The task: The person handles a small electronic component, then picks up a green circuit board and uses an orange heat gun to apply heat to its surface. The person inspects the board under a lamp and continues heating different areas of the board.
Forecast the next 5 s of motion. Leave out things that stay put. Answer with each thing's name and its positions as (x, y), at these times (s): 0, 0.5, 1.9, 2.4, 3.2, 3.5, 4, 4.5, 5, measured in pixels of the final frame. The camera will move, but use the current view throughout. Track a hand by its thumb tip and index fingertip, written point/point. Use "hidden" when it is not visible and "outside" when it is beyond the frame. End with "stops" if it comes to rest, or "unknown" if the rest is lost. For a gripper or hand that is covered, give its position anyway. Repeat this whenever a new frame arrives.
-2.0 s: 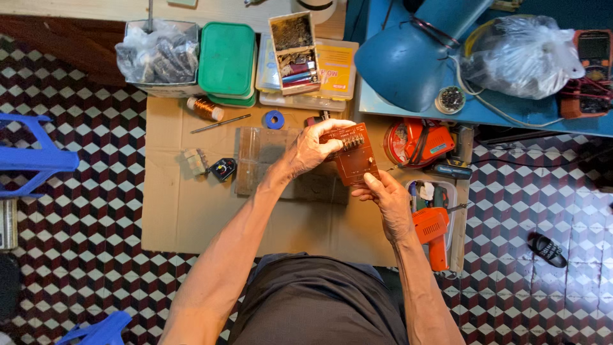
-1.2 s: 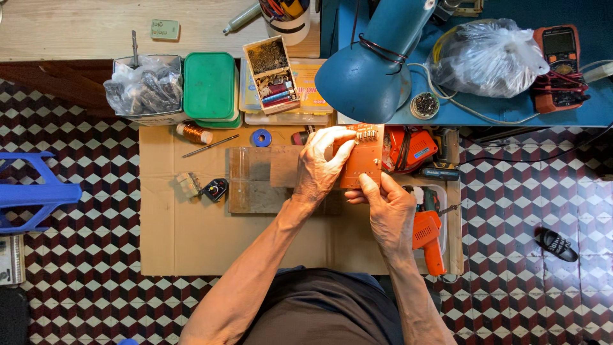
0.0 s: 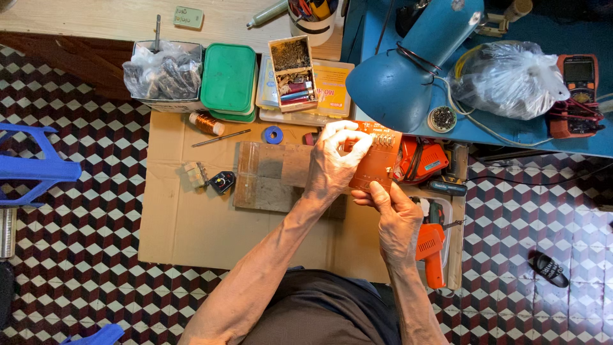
green and brown circuit board: (376, 158) (377, 156) (361, 161) (350, 165) (341, 167) (330, 177) (322, 177) (326, 178) (330, 178)
left hand: (367, 142)/(363, 140) (364, 140)/(360, 137) (349, 155)/(346, 144) (341, 158)/(338, 150) (318, 166)/(324, 160) (311, 172)/(314, 170) (301, 174)/(304, 173) (305, 174)/(306, 175) (308, 175)/(310, 169)
right hand: (375, 185)/(366, 177) (375, 186)/(367, 178) (365, 188)/(366, 173) (355, 195)/(357, 177) (340, 205)/(345, 179) (336, 218)/(344, 193) (355, 226)/(364, 207) (433, 270)/(449, 262) (427, 267)/(446, 256)

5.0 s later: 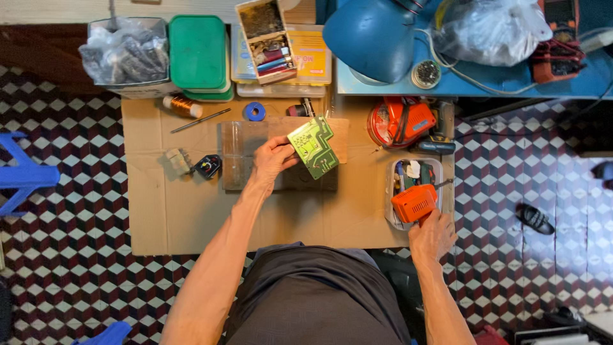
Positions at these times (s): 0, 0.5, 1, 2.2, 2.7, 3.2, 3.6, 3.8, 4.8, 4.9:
green and brown circuit board: (314, 148) (312, 144) (315, 145) (315, 145) (316, 145) (314, 146) (315, 145) (315, 146) (317, 130) (322, 122)
orange heat gun (soldering gun): (416, 204) (426, 204) (365, 181) (341, 173) (342, 173) (339, 175) (341, 174) (342, 174) (433, 188) (429, 168)
left hand: (292, 146)/(293, 141) (290, 143)/(291, 138) (293, 144)/(293, 141) (294, 144)/(296, 140) (294, 145)/(297, 139) (294, 146)/(296, 140) (294, 145)/(296, 141) (294, 145)/(296, 141) (303, 130)/(301, 125) (307, 117)/(308, 111)
right hand: (416, 227)/(433, 215) (427, 220)/(446, 210) (342, 192)/(348, 185) (327, 189)/(334, 186) (328, 189)/(335, 187) (326, 190)/(333, 188) (326, 189)/(333, 192) (327, 190)/(334, 192) (434, 206)/(460, 198) (425, 176)/(431, 169)

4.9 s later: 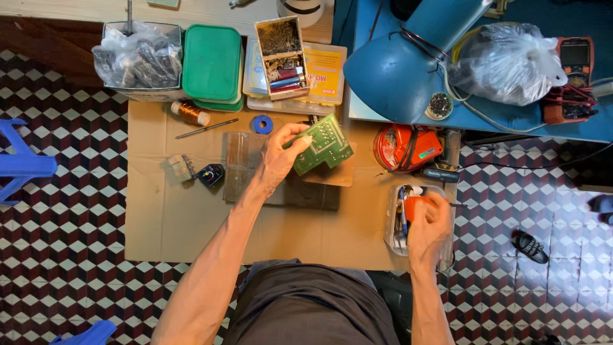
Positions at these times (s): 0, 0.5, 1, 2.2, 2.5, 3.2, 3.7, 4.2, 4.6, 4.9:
green and brown circuit board: (322, 145) (334, 131) (335, 130) (335, 133) (333, 144) (349, 119) stops
left hand: (307, 139)/(309, 131) (331, 117)/(334, 109) (335, 115)/(336, 107) (334, 116)/(335, 111) (318, 135)/(319, 137) (326, 130)/(326, 128) (330, 130)/(331, 125) stops
right hand: (421, 204)/(428, 196) (361, 124)/(359, 116) (362, 121)/(360, 113) (362, 125)/(361, 120) (362, 124)/(361, 123) (378, 132)/(375, 123) stops

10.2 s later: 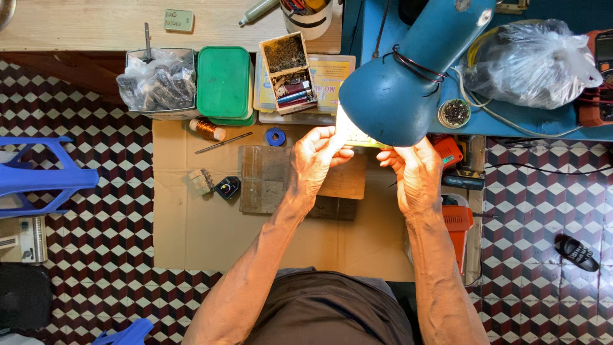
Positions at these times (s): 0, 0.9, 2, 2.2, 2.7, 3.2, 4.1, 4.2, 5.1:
green and brown circuit board: (358, 133) (358, 135) (357, 134) (358, 134) (358, 133) (360, 134) (362, 135) (363, 134) (353, 145)
left hand: (341, 135)/(344, 133) (338, 135)/(344, 134) (339, 139)/(342, 135) (340, 139)/(343, 135) (339, 140)/(342, 136) (341, 140)/(343, 138) (343, 141)/(344, 139) (343, 142)/(344, 140) (339, 167)/(342, 149)
right hand: (397, 140)/(394, 132) (396, 141)/(392, 131) (393, 140)/(388, 131) (393, 139)/(389, 130) (393, 140)/(389, 130) (395, 142)/(390, 130) (396, 143)/(393, 129) (396, 145)/(394, 129) (372, 178)/(365, 161)

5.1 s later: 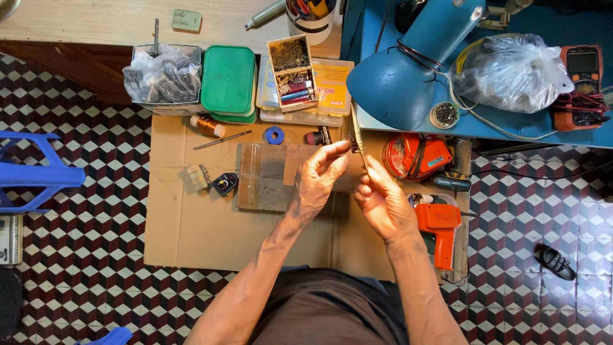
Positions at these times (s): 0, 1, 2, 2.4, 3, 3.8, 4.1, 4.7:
green and brown circuit board: (358, 140) (354, 161) (358, 178) (359, 178) (368, 162) (347, 163) (335, 167) (389, 173)
left hand: (346, 157)/(349, 142) (353, 169)/(348, 159) (346, 168)/(342, 157) (346, 169)/(343, 154) (357, 154)/(353, 139) (323, 162)/(326, 158) (312, 169)/(318, 161) (362, 195)/(364, 172)
right hand: (374, 172)/(367, 157) (357, 191)/(353, 194) (377, 197)/(363, 204) (382, 191)/(375, 204) (378, 189)/(365, 187) (351, 202)/(360, 174) (335, 201)/(346, 178) (356, 196)/(398, 162)

